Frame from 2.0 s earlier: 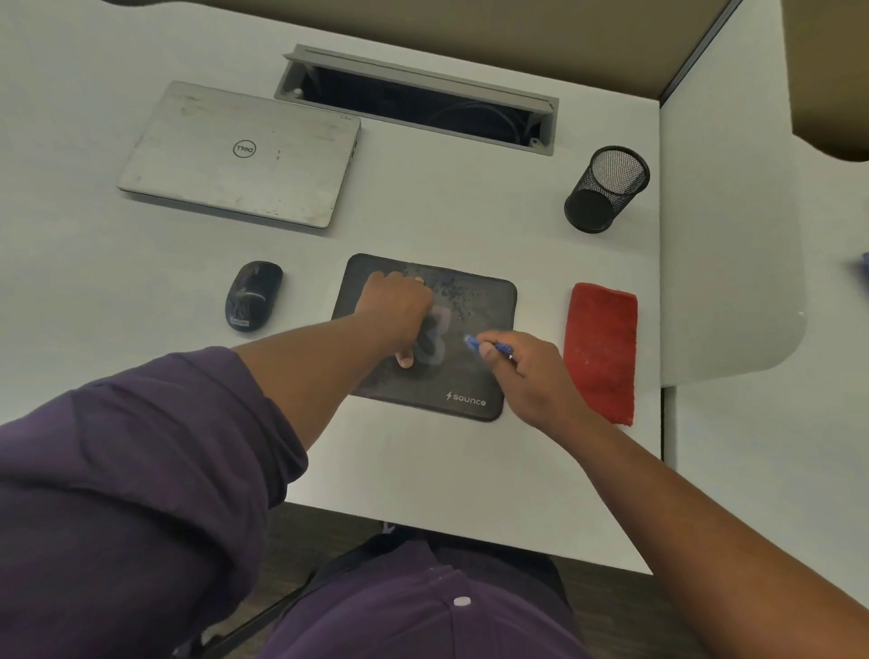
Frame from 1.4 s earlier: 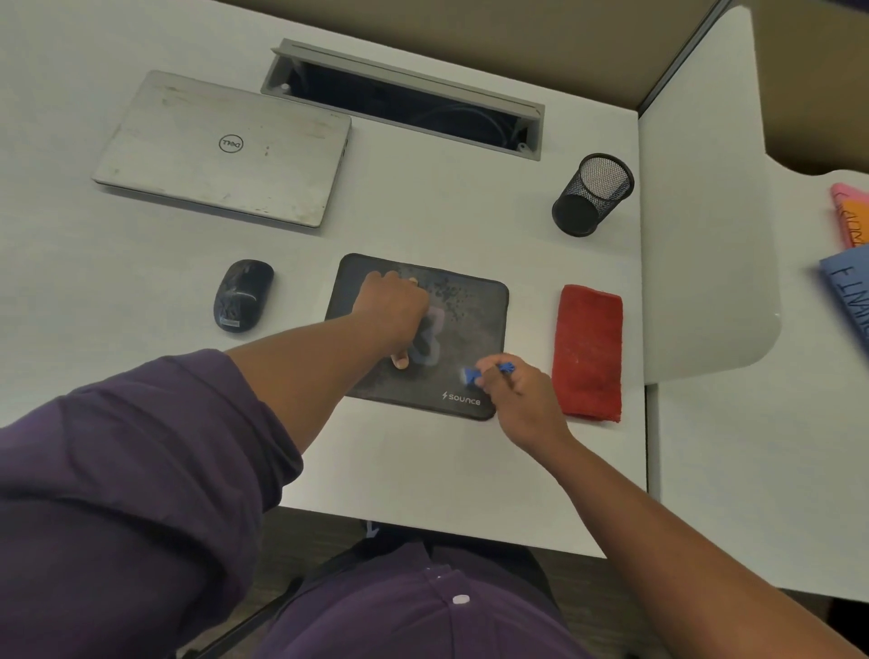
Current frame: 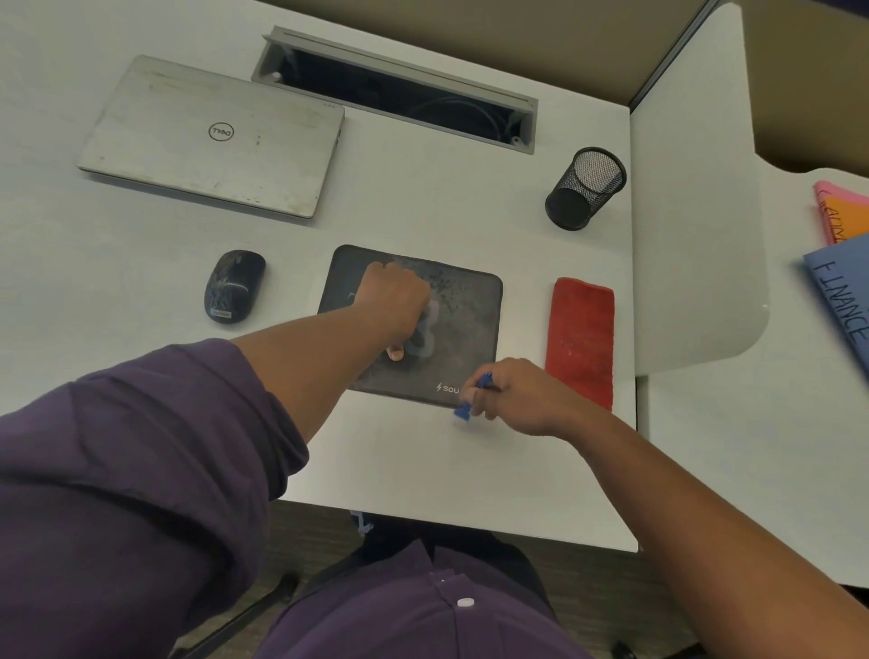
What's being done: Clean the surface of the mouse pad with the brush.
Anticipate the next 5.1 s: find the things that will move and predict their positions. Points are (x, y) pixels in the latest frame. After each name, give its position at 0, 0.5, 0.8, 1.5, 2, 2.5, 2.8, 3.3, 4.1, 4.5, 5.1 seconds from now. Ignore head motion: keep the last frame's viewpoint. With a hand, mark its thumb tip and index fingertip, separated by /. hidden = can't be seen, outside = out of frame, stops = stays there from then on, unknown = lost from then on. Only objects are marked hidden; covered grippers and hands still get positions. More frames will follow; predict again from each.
small blue brush: (472, 397) (494, 397) (497, 391) (510, 328) (506, 329) (500, 336) (505, 310) (507, 303) (506, 316) (500, 333) (485, 365)
right hand: (471, 393)/(469, 406) (489, 391)/(485, 407) (494, 379)/(491, 398) (507, 323)/(498, 327) (509, 329)/(494, 337) (507, 340)/(503, 343) (513, 308)/(503, 314) (509, 303)/(500, 311) (500, 321)/(500, 341) (495, 342)/(490, 352) (490, 352)/(484, 360)

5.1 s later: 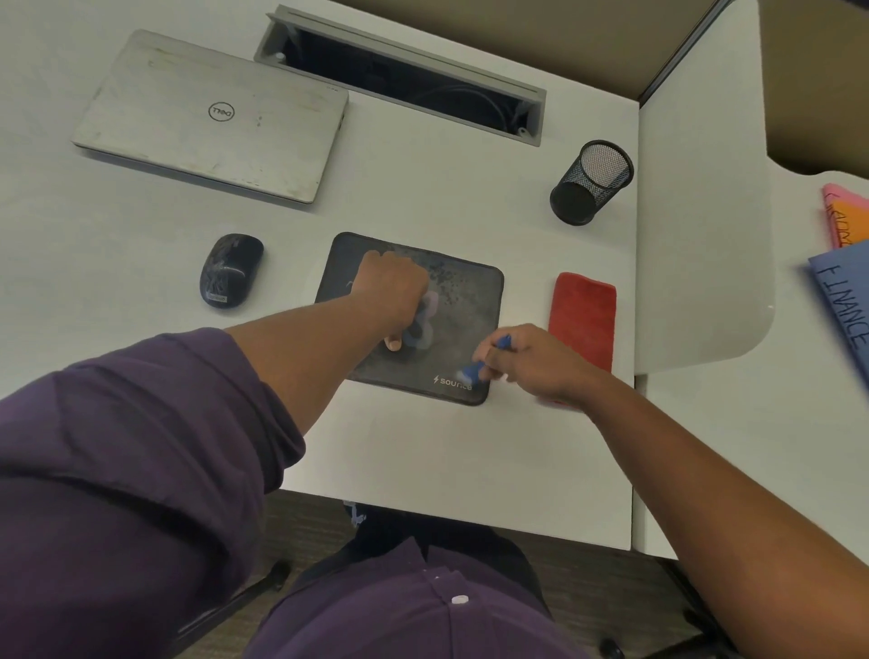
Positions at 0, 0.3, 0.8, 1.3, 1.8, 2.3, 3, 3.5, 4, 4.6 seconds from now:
small blue brush: (483, 359) (473, 359) (455, 377) (471, 278) (448, 367) (454, 361) (505, 315) (499, 278) (502, 331) (458, 371)
left hand: (393, 320)/(401, 305) (399, 320)/(404, 307) (395, 321)/(401, 307) (386, 331)/(398, 302) (391, 333)/(399, 303) (389, 337)/(398, 306) (389, 348)/(398, 311) (389, 339)/(398, 294) (392, 347)/(398, 272) (391, 344)/(399, 264)
right hand: (489, 345)/(483, 354) (473, 358)/(471, 366) (455, 366)/(447, 376) (479, 281)/(461, 271) (446, 352)/(440, 355) (456, 360)/(449, 364) (508, 310)/(498, 311) (503, 278)/(491, 279) (496, 350)/(487, 355) (463, 374)/(455, 382)

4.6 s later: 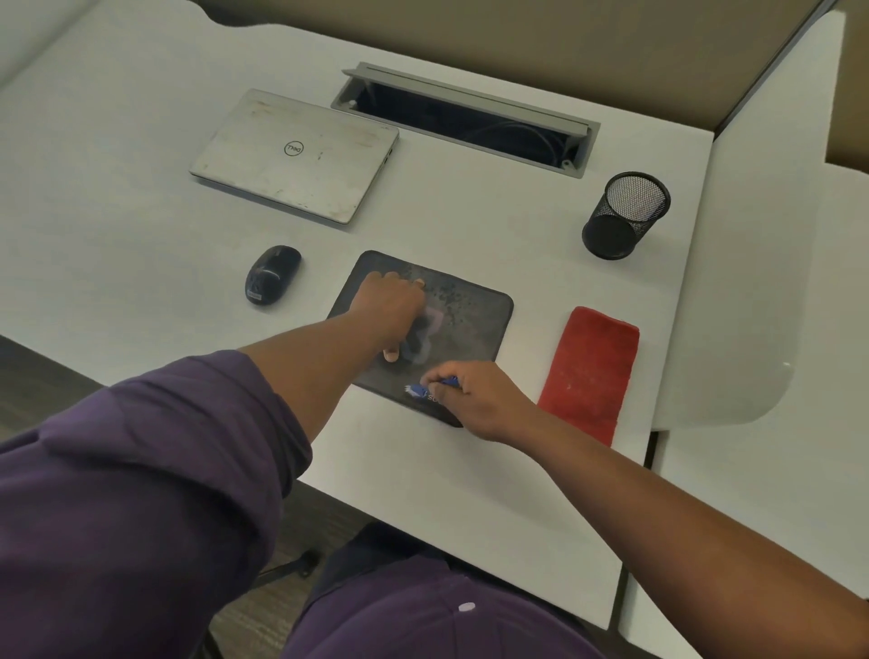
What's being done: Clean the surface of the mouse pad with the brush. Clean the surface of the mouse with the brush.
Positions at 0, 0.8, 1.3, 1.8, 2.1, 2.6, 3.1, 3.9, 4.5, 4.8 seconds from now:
small blue brush: (433, 387) (449, 404) (436, 374) (468, 419) (505, 291) (442, 431) (404, 376) (279, 258) (255, 239) (251, 256)
left hand: (389, 355)/(411, 282) (388, 354)/(407, 288) (388, 354)/(408, 287) (386, 354)/(407, 287) (384, 353)/(406, 288) (385, 354)/(410, 286) (344, 353)/(357, 325) (229, 325)/(229, 277) (216, 333)/(229, 287) (229, 318)/(230, 289)
right hand: (436, 390)/(430, 397) (447, 398)/(446, 408) (437, 376)/(431, 386) (465, 404)/(458, 411) (508, 292)/(497, 294) (439, 423)/(436, 433) (405, 373)/(399, 381) (285, 265)/(271, 260) (261, 237)/(255, 246) (260, 252)/(251, 259)

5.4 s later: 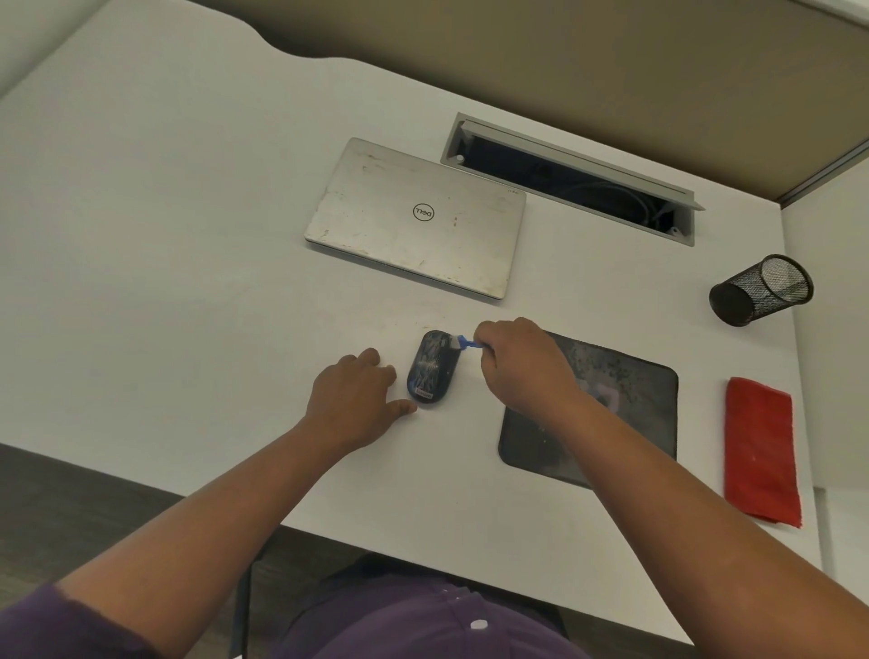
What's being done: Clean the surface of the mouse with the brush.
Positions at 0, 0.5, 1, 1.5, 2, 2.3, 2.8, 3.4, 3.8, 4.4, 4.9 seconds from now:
small blue brush: (471, 344) (470, 337) (465, 347) (459, 375) (467, 390) (443, 405) (445, 402) (445, 397) (434, 397) (493, 356) (474, 356)
left hand: (415, 397)/(384, 385) (415, 398)/(383, 385) (415, 394)/(381, 388) (414, 396)/(382, 387) (413, 394)/(381, 386) (412, 399)/(381, 382) (414, 395)/(382, 382) (412, 398)/(382, 382) (407, 403)/(387, 370) (403, 409)/(398, 371) (411, 408)/(390, 374)
right hand: (497, 343)/(486, 348) (508, 344)/(481, 340) (510, 357)/(480, 346) (510, 392)/(478, 375) (509, 407)/(476, 391) (489, 419)/(456, 408) (488, 417)/(462, 409) (487, 414)/(461, 404) (481, 417)/(453, 407) (534, 378)/(510, 374) (516, 367)/(477, 353)

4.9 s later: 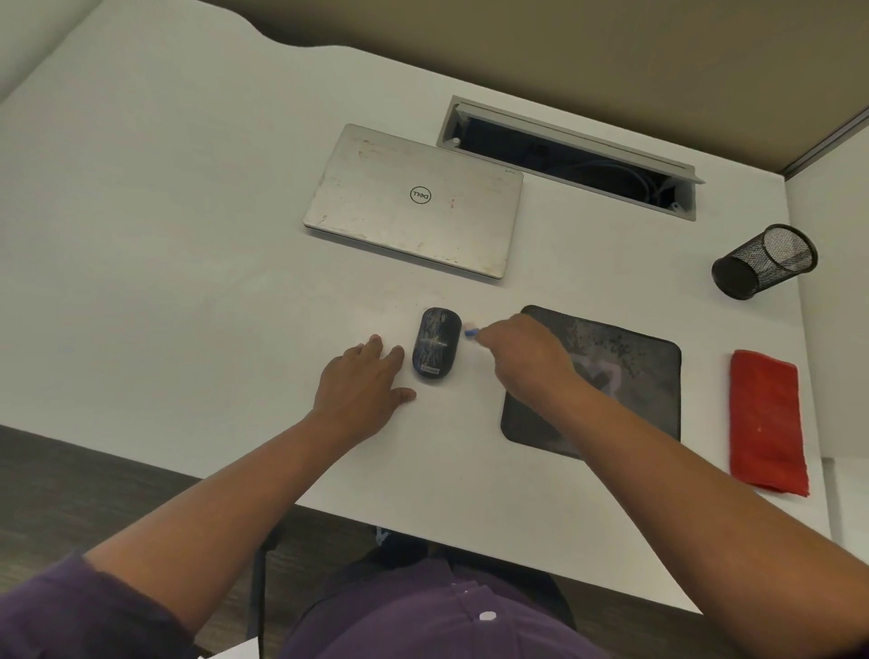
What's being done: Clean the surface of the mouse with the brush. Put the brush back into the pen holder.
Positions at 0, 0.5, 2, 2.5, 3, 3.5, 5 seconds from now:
small blue brush: (474, 334) (469, 382) (452, 445) (515, 423) (726, 335) (827, 280) (773, 274)
left hand: (413, 387)/(392, 356) (413, 389)/(391, 360) (401, 386)/(389, 344) (489, 374)/(484, 344) (672, 361)/(664, 355) (830, 284)/(819, 281) (763, 401)/(731, 376)
right hand: (516, 343)/(477, 331) (514, 370)/(472, 365) (485, 433)/(457, 433) (552, 422)/(536, 424) (743, 367)/(764, 369) (868, 276)/(863, 279) (795, 400)/(797, 378)

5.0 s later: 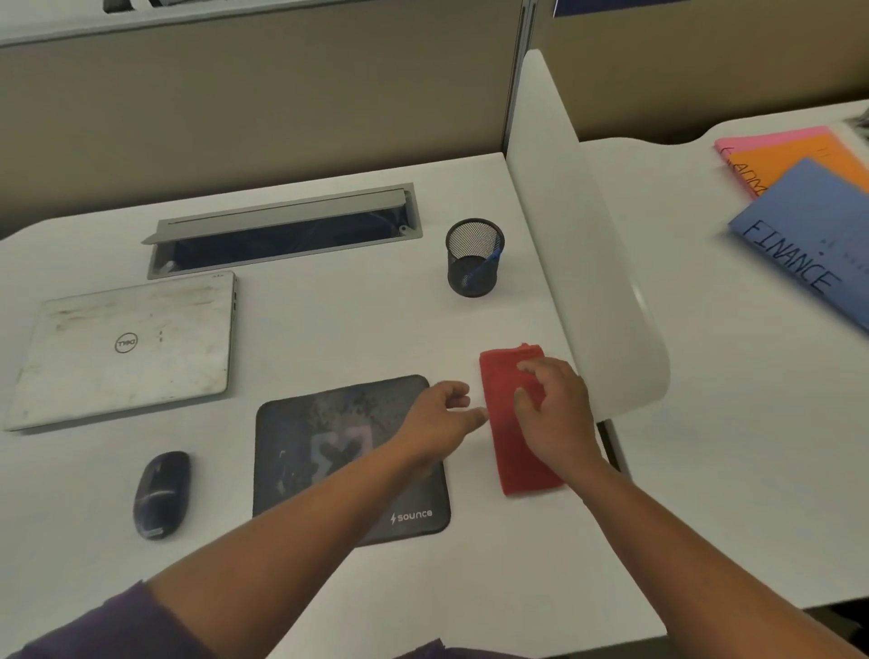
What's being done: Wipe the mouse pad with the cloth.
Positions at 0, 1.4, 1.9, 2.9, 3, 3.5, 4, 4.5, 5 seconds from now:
red cloth: (516, 419) (383, 486) (365, 498) (319, 509) (322, 523) (342, 487) (316, 528) (332, 491) (308, 517)
left hand: (486, 410)/(468, 389) (383, 495)/(375, 427) (257, 500)/(255, 432) (257, 525)/(250, 443) (256, 525)/(247, 445) (256, 526)/(248, 444) (258, 524)/(250, 437) stops
right hand: (522, 391)/(520, 366) (342, 453)/(375, 390) (340, 479)/(348, 424) (304, 517)/(285, 505) (309, 526)/(289, 515) (317, 507)/(300, 494) (276, 544)/(299, 514) (292, 494)/(292, 488) (299, 523)/(276, 521)

